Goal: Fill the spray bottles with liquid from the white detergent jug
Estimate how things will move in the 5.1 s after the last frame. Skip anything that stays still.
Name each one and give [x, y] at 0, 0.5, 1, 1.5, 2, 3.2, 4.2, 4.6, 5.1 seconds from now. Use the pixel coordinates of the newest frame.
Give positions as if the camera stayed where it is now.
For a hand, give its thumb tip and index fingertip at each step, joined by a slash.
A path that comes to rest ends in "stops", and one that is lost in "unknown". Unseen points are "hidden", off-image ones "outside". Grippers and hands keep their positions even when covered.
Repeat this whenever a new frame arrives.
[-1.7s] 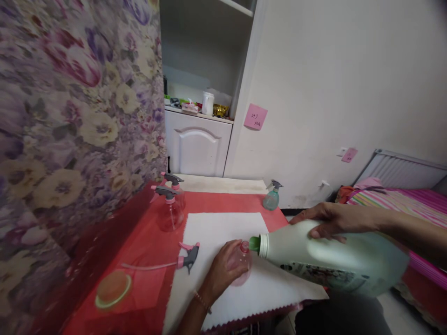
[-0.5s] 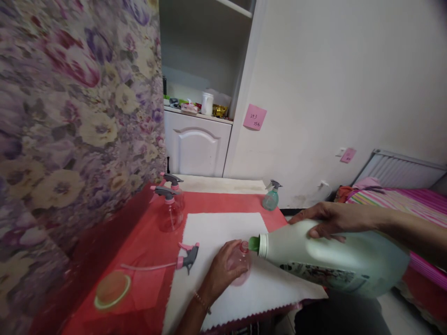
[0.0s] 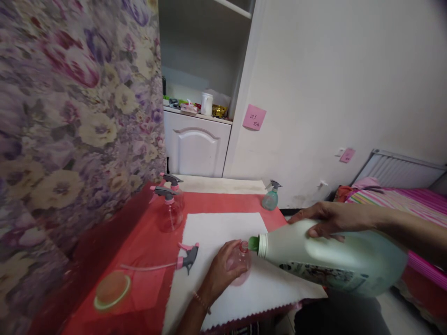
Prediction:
white detergent jug: [329, 256] [329, 256] [329, 256] [329, 256] [329, 255] [329, 257] [321, 265] [295, 233] [247, 207]
left hand: [242, 269]/[243, 242] [242, 269]/[243, 243] [242, 269]/[243, 243] [242, 269]/[243, 243] [242, 269]/[243, 242] [242, 269]/[242, 242] [243, 275]/[241, 241] [240, 281]/[238, 242] [241, 284]/[238, 244]
right hand: [311, 239]/[288, 227] [310, 238]/[288, 227] [311, 239]/[288, 227] [310, 239]/[288, 227] [310, 239]/[288, 227] [311, 239]/[287, 227] [318, 250]/[294, 234] [301, 216]/[291, 200] [253, 214]/[262, 196]

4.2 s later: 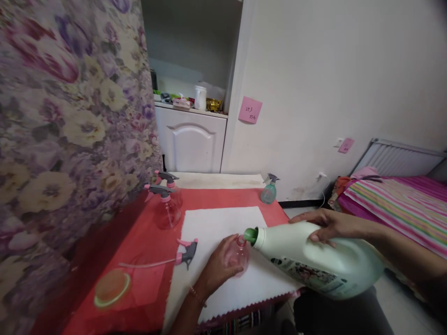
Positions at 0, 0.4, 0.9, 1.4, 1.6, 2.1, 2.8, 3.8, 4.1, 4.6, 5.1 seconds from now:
white detergent jug: [316, 256] [292, 226] [244, 202] stops
clear pink spray bottle: [237, 256] [237, 256] [237, 257] [242, 257] [254, 259] [254, 260] [253, 262] [252, 260] [252, 259] [254, 260] [267, 259]
grey and pink spray head with tube: [188, 252] [188, 252] [188, 252] [188, 252] [188, 252] [188, 252] [187, 253] [250, 214] [254, 220] [255, 231] [252, 233]
left hand: [241, 268]/[239, 235] [238, 274]/[236, 237] [239, 277]/[235, 239] [249, 274]/[240, 238] [261, 277]/[249, 240] [253, 277]/[243, 246] [180, 262]/[185, 254] [269, 224]/[256, 215] [270, 228]/[260, 223] [269, 240]/[259, 233] [263, 244]/[258, 237]
right hand: [313, 242]/[290, 227] [296, 208]/[287, 193] [250, 208]/[258, 190] [264, 248]/[259, 230] [266, 275]/[255, 239] [262, 277]/[255, 242] [266, 279]/[258, 246] [268, 278]/[260, 246] [268, 277]/[260, 246] [268, 275]/[260, 246] [274, 258]/[267, 238]

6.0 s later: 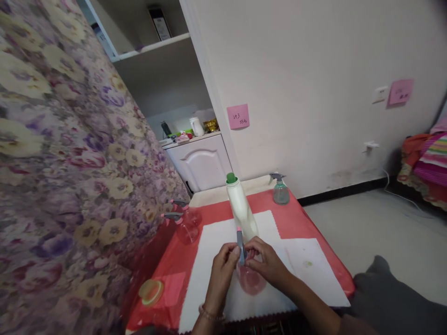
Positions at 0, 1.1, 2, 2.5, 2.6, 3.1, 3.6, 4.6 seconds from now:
clear pink spray bottle: [252, 276] [252, 276] [252, 276] [252, 276] [252, 276] [252, 276] [252, 272] [262, 268]
left hand: [239, 247]/[243, 247] [245, 249]/[243, 254] [246, 248]/[244, 253] [245, 248]/[244, 253] [245, 248]/[244, 253] [246, 249]/[245, 253] [234, 254]/[241, 252] [229, 268]/[230, 269]
right hand: [247, 262]/[243, 255] [242, 261]/[244, 260] [242, 261]/[247, 251] [243, 262]/[242, 256] [244, 261]/[245, 255] [242, 263]/[244, 253] [255, 283]/[249, 250] [274, 273]/[259, 248]

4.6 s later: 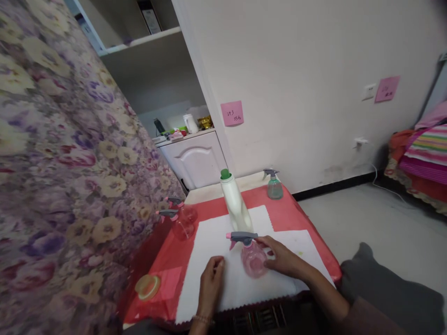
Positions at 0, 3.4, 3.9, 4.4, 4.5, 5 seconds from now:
clear pink spray bottle: [255, 260] [279, 202] stops
grey and pink spray head with tube: [242, 238] [275, 185] stops
clear pink spray bottle: [182, 227] [182, 227] [179, 226] [183, 229] [184, 230] [248, 254]
right hand: [267, 263]/[253, 241] [286, 202]/[288, 201] [267, 262]/[261, 261] [268, 267]/[259, 268] [266, 268]/[259, 268] [260, 289]/[245, 241]

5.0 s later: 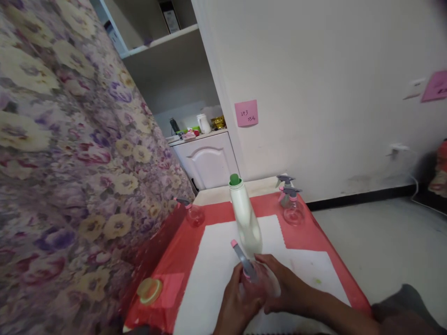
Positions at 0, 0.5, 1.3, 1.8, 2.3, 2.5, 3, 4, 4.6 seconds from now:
clear pink spray bottle: [256, 283] [260, 285] [266, 287] stops
left hand: [262, 299]/[253, 264] [257, 280]/[254, 258] [257, 274]/[255, 260] stops
right hand: [268, 320]/[253, 257] [265, 310]/[246, 268] unknown

